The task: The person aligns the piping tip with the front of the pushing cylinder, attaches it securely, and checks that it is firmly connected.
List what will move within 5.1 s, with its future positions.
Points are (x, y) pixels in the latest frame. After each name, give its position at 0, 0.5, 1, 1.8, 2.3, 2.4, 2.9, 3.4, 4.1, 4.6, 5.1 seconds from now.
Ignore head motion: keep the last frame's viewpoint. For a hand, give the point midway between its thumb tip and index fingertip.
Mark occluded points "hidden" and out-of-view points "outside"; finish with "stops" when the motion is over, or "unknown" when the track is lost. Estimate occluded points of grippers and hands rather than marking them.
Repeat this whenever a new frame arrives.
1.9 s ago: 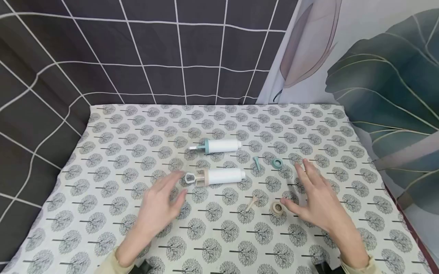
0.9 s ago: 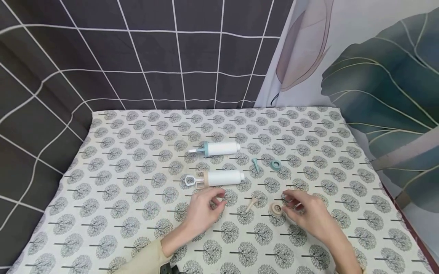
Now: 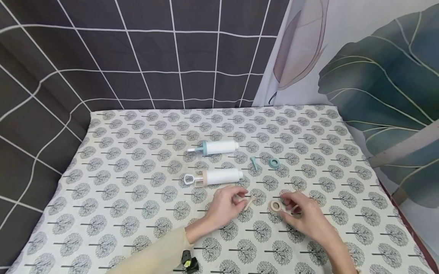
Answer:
beige piping tip: (250, 202) (250, 201) (250, 200) hidden hidden hidden (254, 201) (256, 194) (256, 191) (256, 191) (260, 193)
beige screw ring: (275, 205) (276, 205) (275, 205) (275, 206) (276, 204) (276, 204) (275, 200) (274, 196) (267, 195) (261, 192) (260, 191)
left hand: (250, 199) (256, 197) (258, 198) (258, 201) (258, 202) (258, 201) (256, 195) (253, 190) (252, 189) (254, 190) (254, 193)
right hand: (283, 208) (281, 209) (279, 208) (276, 209) (278, 208) (278, 208) (279, 205) (279, 201) (270, 199) (265, 196) (264, 196)

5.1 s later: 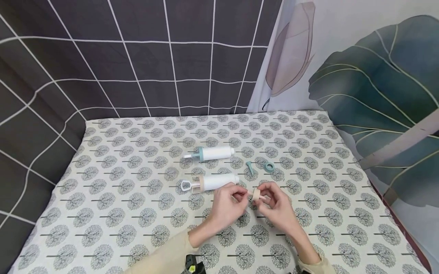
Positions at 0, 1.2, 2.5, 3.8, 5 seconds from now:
white piping cylinder with beige plunger: (215, 181) (215, 181) (217, 182) (216, 183) (218, 192)
beige screw ring: (257, 195) (254, 195) (254, 194) (254, 194) (248, 190)
left hand: (251, 197) (253, 199) (223, 181) (218, 184) (218, 194)
right hand: (260, 199) (258, 199) (259, 198) (258, 198) (252, 195)

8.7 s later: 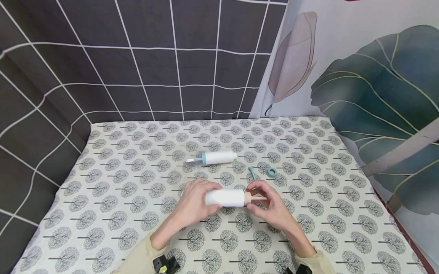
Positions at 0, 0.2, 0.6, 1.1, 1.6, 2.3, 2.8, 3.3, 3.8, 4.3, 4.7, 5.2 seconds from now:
white piping cylinder with beige plunger: (222, 198) (221, 198) (222, 199) (222, 199) (221, 198) (221, 198) (221, 197) (221, 199) (220, 199) (218, 200) (218, 200) (209, 198)
beige piping tip: (259, 198) (259, 198) (258, 199) (259, 199) (259, 199) (258, 198) (258, 198) (258, 198) (256, 198) (255, 198) (254, 200) (243, 196)
beige screw ring: (248, 198) (248, 198) (247, 199) (248, 198) (247, 199) (247, 198) (247, 198) (247, 199) (245, 198) (244, 198) (243, 200) (234, 197)
left hand: (222, 200) (222, 201) (222, 201) (222, 201) (222, 201) (221, 201) (222, 200) (222, 201) (221, 202) (220, 202) (220, 202) (211, 200)

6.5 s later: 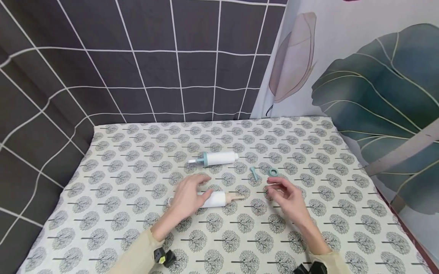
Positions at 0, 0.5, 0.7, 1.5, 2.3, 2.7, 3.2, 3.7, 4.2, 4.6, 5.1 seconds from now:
left hand: (214, 185) (236, 167) (242, 167) (252, 170) (256, 170) (256, 169) (257, 170) (257, 170) stops
right hand: (272, 187) (282, 178) (284, 176) (283, 175) (280, 174) stops

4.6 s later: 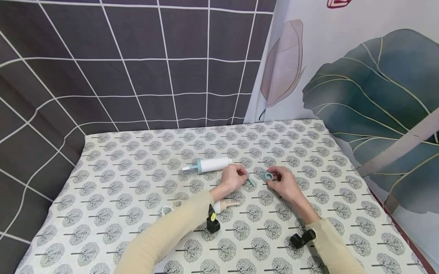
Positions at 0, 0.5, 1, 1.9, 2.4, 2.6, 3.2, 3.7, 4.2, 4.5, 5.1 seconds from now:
teal screw ring: (268, 177) (269, 177) (268, 177) (261, 177) (257, 179) (256, 180) (253, 180) stops
right hand: (271, 178) (273, 179) (272, 180) (267, 181) (261, 183) (260, 184) (257, 184) stops

